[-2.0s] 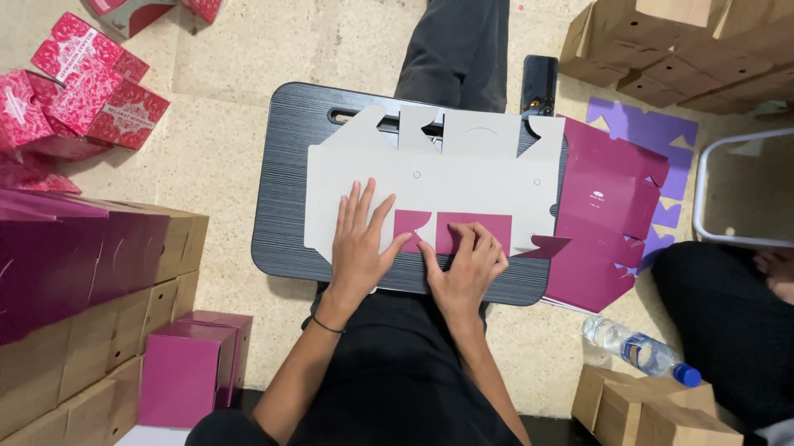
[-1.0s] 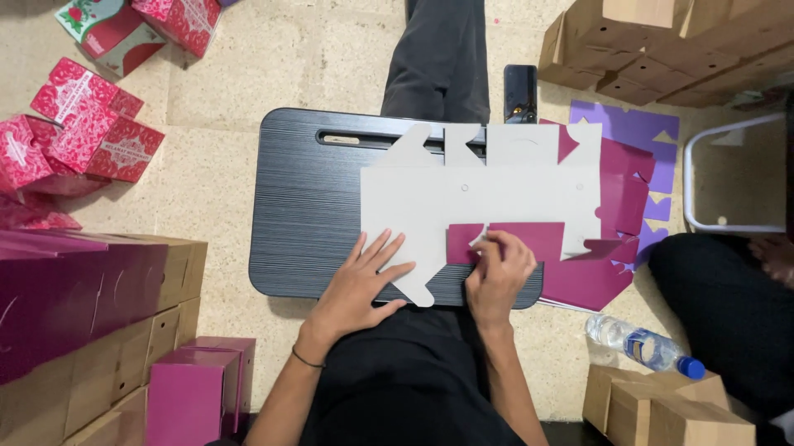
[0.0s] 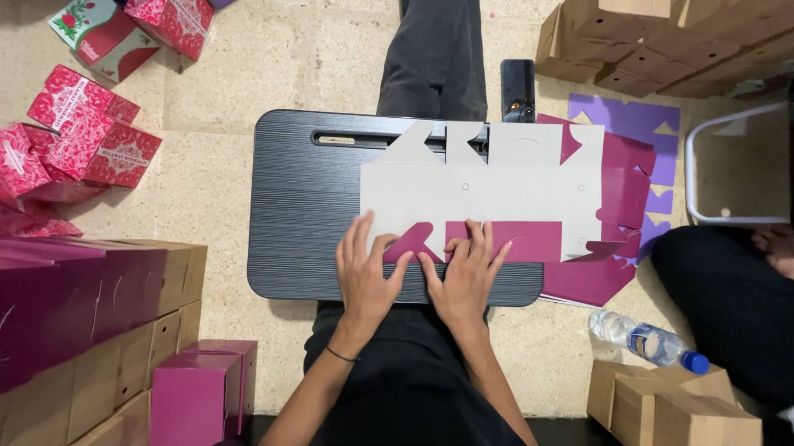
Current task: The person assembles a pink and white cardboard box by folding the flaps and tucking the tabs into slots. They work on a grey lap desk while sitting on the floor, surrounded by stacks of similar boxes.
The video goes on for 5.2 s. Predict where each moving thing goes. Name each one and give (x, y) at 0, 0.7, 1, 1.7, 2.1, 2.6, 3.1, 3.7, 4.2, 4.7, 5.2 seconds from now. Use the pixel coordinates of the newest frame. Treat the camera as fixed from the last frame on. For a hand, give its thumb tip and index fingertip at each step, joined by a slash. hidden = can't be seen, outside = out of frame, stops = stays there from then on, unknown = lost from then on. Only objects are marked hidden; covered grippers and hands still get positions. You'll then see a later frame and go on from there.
pink and white cardboard box: (481, 197) (482, 194) (482, 193) (474, 195) (390, 251) (422, 290) (531, 160) (482, 215) (480, 226) stops
left hand: (411, 253)/(396, 240) (370, 248)/(358, 210) (370, 248)/(364, 213) (353, 242)/(348, 216) (233, 242)/(206, 231) (295, 292)/(290, 308) (318, 272)/(302, 269) (389, 280)/(409, 265) (383, 249)/(373, 240) (387, 239)/(373, 233) (385, 238)/(369, 233)
right hand: (421, 252)/(448, 255) (432, 249)/(446, 252) (432, 250)/(446, 254) (430, 256)/(442, 258) (490, 288)/(516, 277) (499, 245)/(496, 242) (587, 210)/(579, 218) (540, 251)/(540, 252) (523, 275)/(531, 289) (404, 243)/(419, 237) (409, 244)/(417, 245)

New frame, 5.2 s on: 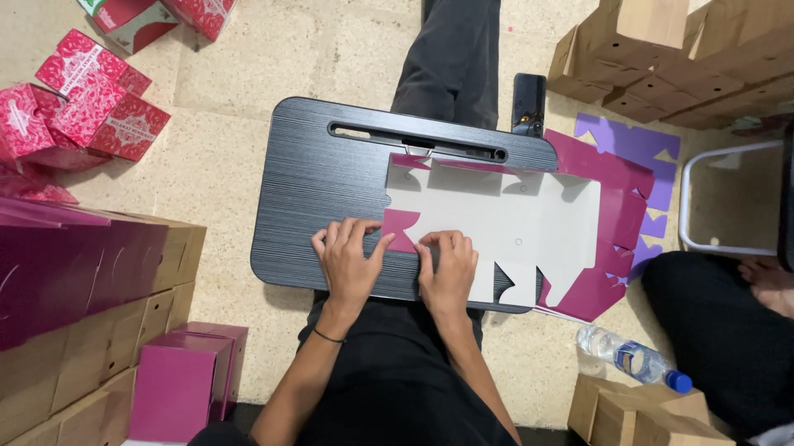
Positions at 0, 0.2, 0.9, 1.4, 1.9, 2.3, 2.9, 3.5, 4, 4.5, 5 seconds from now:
pink and white cardboard box: (491, 229) (491, 228) (472, 224) (448, 228) (455, 222) (458, 219) (455, 218) (455, 221) (408, 212) (400, 209) (400, 204)
left hand: (394, 235)/(379, 230) (394, 235)/(377, 222) (369, 229)/(360, 233) (346, 233)/(342, 227) (387, 250)/(369, 243) (386, 244)/(368, 243) (389, 242)/(369, 240) (386, 243)/(369, 241) (333, 227)/(324, 225) (365, 241)/(378, 231) (386, 242)/(387, 231)
right hand: (417, 244)/(424, 246) (417, 245)/(423, 245) (401, 303)/(421, 251) (414, 301)/(408, 266) (439, 250)/(460, 230) (417, 252)/(458, 222) (402, 258)/(465, 216) (447, 262)/(486, 221) (419, 324)/(428, 258) (418, 300)/(425, 263) (430, 250)/(441, 253)

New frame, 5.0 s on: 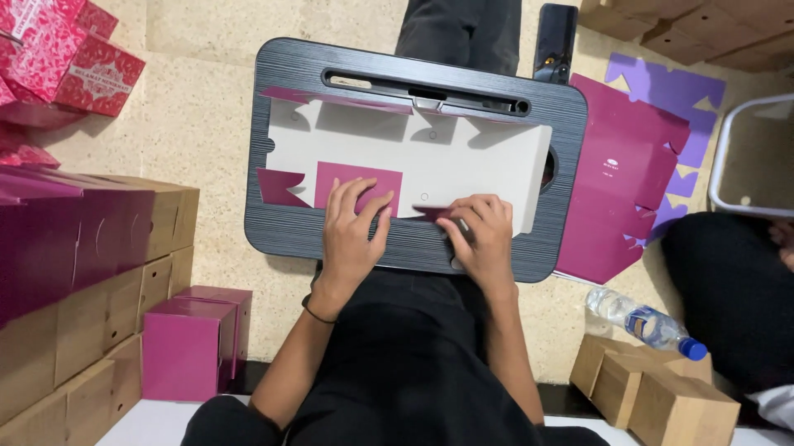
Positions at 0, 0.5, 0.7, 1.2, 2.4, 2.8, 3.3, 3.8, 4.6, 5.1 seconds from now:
pink and white cardboard box: (404, 166) (402, 162) (404, 162) (403, 165) (372, 156) (374, 152) (372, 152) (368, 151) (365, 165) (385, 166)
left hand: (388, 208)/(390, 197) (409, 208)/(387, 196) (410, 208)/(391, 198) (419, 216)/(404, 207) (399, 214)/(360, 163) (418, 206)/(405, 172) (426, 209)/(404, 171) (424, 210)/(403, 170) (417, 220)/(400, 177) (263, 178)/(235, 157)
right hand: (437, 217)/(449, 220) (418, 215)/(453, 180) (413, 218)/(452, 179) (437, 216)/(458, 179) (452, 217)/(466, 197) (445, 212)/(456, 196) (427, 213)/(482, 187) (454, 221)/(536, 184) (487, 221)/(534, 195) (512, 212)/(517, 216)

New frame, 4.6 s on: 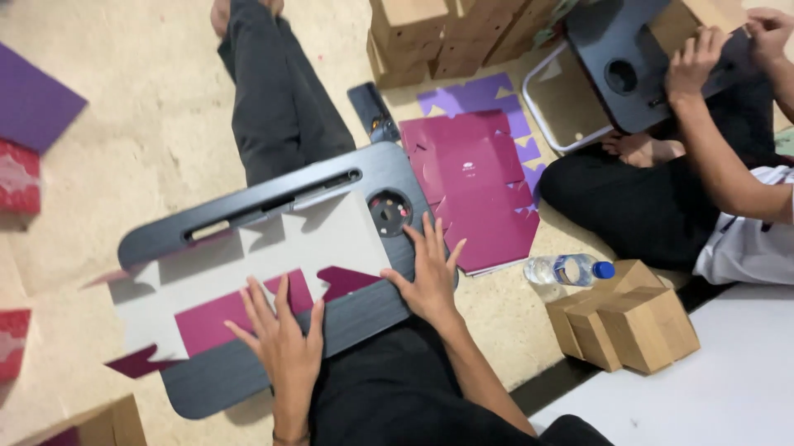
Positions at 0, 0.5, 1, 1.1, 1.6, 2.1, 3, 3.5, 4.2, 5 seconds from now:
pink and white cardboard box: (248, 285) (271, 274) (315, 272) (320, 277) (251, 256) (254, 225) (253, 272) (253, 290) (247, 321) (245, 323)
left hand: (319, 302)/(285, 277) (151, 351)/(116, 348) (221, 325)/(172, 294) (223, 330)/(208, 308) (169, 343)/(165, 347) (323, 317)/(300, 298) (286, 323)/(250, 303) (285, 326)/(288, 318) (273, 335)/(260, 323) (286, 339)/(294, 342)
right hand: (379, 268)/(405, 226) (396, 249)/(402, 250) (445, 231)/(448, 228) (445, 231)/(447, 227) (422, 239)/(420, 236) (342, 329)/(338, 304) (393, 300)/(367, 302) (391, 279)/(376, 282) (377, 297)/(380, 285) (360, 291)/(368, 279)

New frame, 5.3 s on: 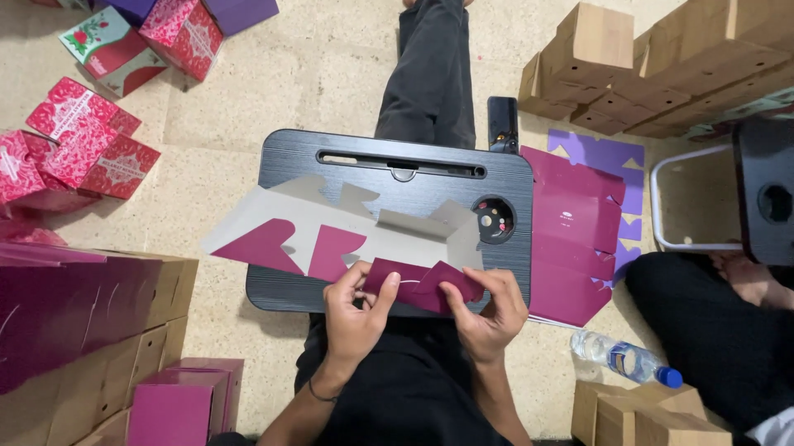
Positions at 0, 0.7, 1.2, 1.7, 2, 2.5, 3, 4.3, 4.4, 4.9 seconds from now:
pink and white cardboard box: (362, 245) (370, 238) (365, 239) (360, 240) (371, 245) (386, 272) (381, 263) (379, 255) (378, 255) (422, 263)
left hand: (396, 276)/(392, 285) (393, 277)/(395, 297) (396, 280)/(387, 303) (396, 284)/(388, 255) (355, 274)/(323, 238) (379, 285)/(365, 256) (396, 283)/(386, 264) (388, 277)/(382, 268) (392, 278)/(386, 269) (452, 336)/(423, 275)
right hand: (443, 277)/(468, 267) (453, 277)/(475, 280) (464, 281)/(470, 271) (453, 279)/(451, 274) (476, 282)/(470, 280) (464, 278)/(459, 275) (455, 287)/(453, 282) (452, 294)/(447, 294) (451, 294)/(446, 294) (460, 281)/(461, 279)

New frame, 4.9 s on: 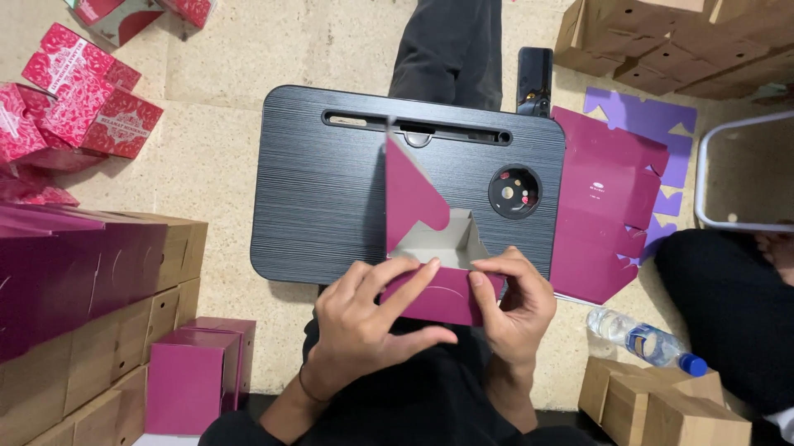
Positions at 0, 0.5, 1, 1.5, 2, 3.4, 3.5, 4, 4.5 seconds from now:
pink and white cardboard box: (434, 248) (434, 243) (425, 208) (385, 198) (376, 193) (430, 199) (429, 198) (405, 210) (401, 209)
left hand: (463, 333)/(435, 265) (407, 297)/(430, 261) (338, 190)/(364, 184) (412, 288)/(393, 256) (420, 237)/(406, 226) (405, 258)/(414, 260) (411, 258)/(417, 260) (405, 260)/(413, 261) (389, 249)/(397, 250)
right hand: (475, 269)/(477, 267) (485, 299)/(504, 278) (548, 261)/(551, 260) (472, 253)/(473, 250) (415, 271)/(409, 259) (455, 256)/(465, 246) (450, 263)/(457, 251) (416, 306)/(432, 258) (422, 274)/(437, 250)

